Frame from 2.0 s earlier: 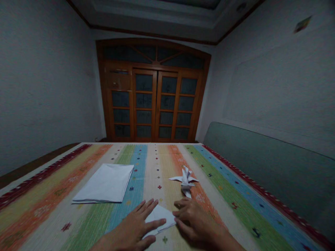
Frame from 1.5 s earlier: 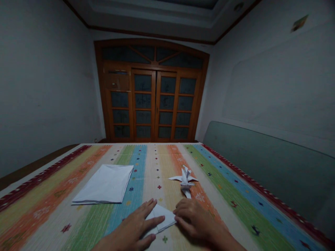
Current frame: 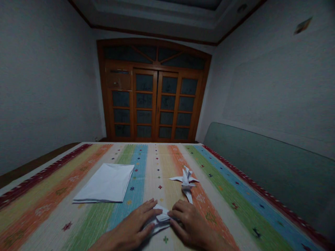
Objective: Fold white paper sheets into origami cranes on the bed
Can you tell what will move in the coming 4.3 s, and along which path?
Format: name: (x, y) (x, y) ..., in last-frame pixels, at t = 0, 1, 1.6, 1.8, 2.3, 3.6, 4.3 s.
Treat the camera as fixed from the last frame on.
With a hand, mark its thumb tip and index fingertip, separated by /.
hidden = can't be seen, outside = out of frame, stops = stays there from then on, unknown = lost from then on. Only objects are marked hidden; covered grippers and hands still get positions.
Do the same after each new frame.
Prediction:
partly folded white origami paper: (160, 220) (158, 220) (156, 225) (156, 223) (156, 225) (155, 226) (157, 223)
left hand: (153, 227)/(162, 213) (158, 230)/(164, 215) (147, 212)/(156, 210) (147, 214)/(153, 211) (137, 227)/(154, 218) (140, 219)/(149, 216) (149, 216)/(152, 209)
right hand: (171, 222)/(168, 219) (170, 229)/(158, 222) (173, 227)/(166, 200) (174, 229)/(161, 208) (171, 229)/(158, 220) (168, 216)/(162, 217) (169, 215)/(161, 204)

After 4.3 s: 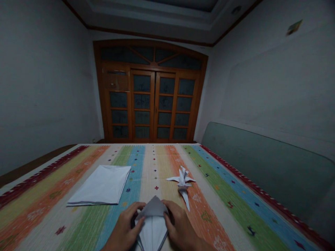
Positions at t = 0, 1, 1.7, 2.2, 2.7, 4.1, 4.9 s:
partly folded white origami paper: (153, 224) (154, 224) (156, 228) (158, 232) (154, 228) (153, 233) (153, 234)
left hand: (146, 218)/(149, 211) (146, 222)/(151, 204) (146, 228)/(156, 214) (146, 232)/(158, 217) (144, 224)/(153, 212) (146, 223)/(150, 217) (138, 234)/(148, 242)
right hand: (166, 216)/(158, 205) (162, 218)/(159, 202) (165, 218)/(161, 205) (167, 223)/(160, 207) (165, 221)/(162, 200) (163, 227)/(158, 222) (164, 241)/(154, 239)

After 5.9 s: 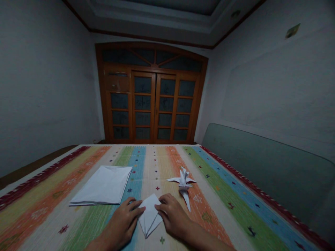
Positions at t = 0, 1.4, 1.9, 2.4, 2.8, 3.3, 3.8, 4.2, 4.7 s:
partly folded white origami paper: (150, 214) (151, 201) (146, 201) (148, 210) (150, 218) (151, 219) (149, 219) (149, 221) (147, 225)
left hand: (136, 215)/(147, 210) (142, 208)/(138, 188) (134, 204)/(137, 205) (140, 219)/(146, 225) (138, 238)/(150, 233) (143, 240)/(149, 228) (143, 242)/(151, 221) (143, 224)/(148, 209) (137, 216)/(146, 209)
right hand: (159, 214)/(153, 211) (160, 207)/(158, 197) (162, 206)/(156, 197) (164, 220)/(151, 209) (155, 237)/(146, 218) (150, 244)/(147, 216) (155, 220)/(151, 217) (162, 214)/(155, 213) (160, 216)/(154, 214)

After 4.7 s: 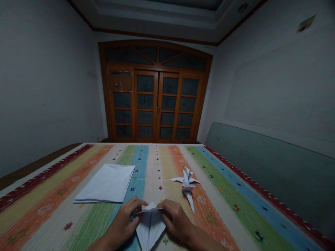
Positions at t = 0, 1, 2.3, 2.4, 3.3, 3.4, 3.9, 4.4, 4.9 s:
left hand: (140, 215)/(148, 208) (140, 209)/(144, 202) (146, 212)/(149, 194) (146, 214)/(148, 194) (142, 222)/(146, 221) (140, 222)/(143, 222) (142, 219)/(143, 216) (140, 218)/(147, 221) (144, 227)/(149, 228)
right hand: (163, 215)/(156, 213) (160, 211)/(156, 205) (160, 212)/(154, 194) (160, 212)/(154, 194) (156, 227)/(152, 227) (158, 227)/(155, 224) (160, 219)/(156, 219) (164, 216)/(156, 220) (163, 220)/(156, 225)

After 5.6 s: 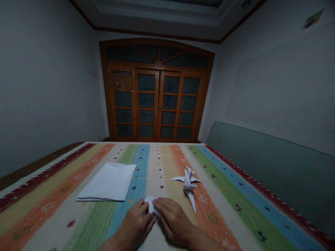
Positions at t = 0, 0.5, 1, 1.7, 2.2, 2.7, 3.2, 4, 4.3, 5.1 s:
partly folded white origami paper: (150, 206) (152, 210) (152, 209) (155, 206) (156, 210) (156, 209) (155, 217) stops
left hand: (153, 218)/(154, 223) (151, 226)/(163, 217) (143, 222)/(150, 222) (147, 217)/(154, 219) (145, 216)/(152, 211) (146, 216)/(150, 204) (139, 218)/(149, 219) (146, 224)/(149, 202) (145, 222)/(151, 199) (149, 219)/(151, 193)
right hand: (160, 219)/(151, 206) (153, 234)/(153, 200) (156, 228)/(157, 198) (166, 206)/(168, 206) (160, 216)/(162, 201) (163, 216)/(159, 201) (170, 219)/(157, 217) (164, 220)/(159, 204) (167, 219)/(160, 205) (162, 211)/(160, 208)

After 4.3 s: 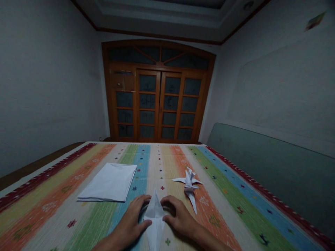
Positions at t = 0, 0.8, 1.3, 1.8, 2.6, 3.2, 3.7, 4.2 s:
partly folded white origami paper: (155, 219) (155, 218) (155, 211) (160, 214) (156, 215) (157, 218) stops
left hand: (145, 224)/(151, 200) (150, 220)/(151, 194) (150, 204)/(147, 190) (144, 206)/(150, 208) (146, 224)/(153, 213) (149, 212)/(150, 216) (146, 213)/(152, 193) (147, 212)/(152, 211)
right hand: (167, 221)/(161, 206) (162, 212)/(161, 209) (160, 212)/(158, 204) (169, 205)/(165, 207) (167, 226)/(157, 214) (164, 212)/(158, 203) (166, 213)/(160, 205) (165, 213)/(159, 212)

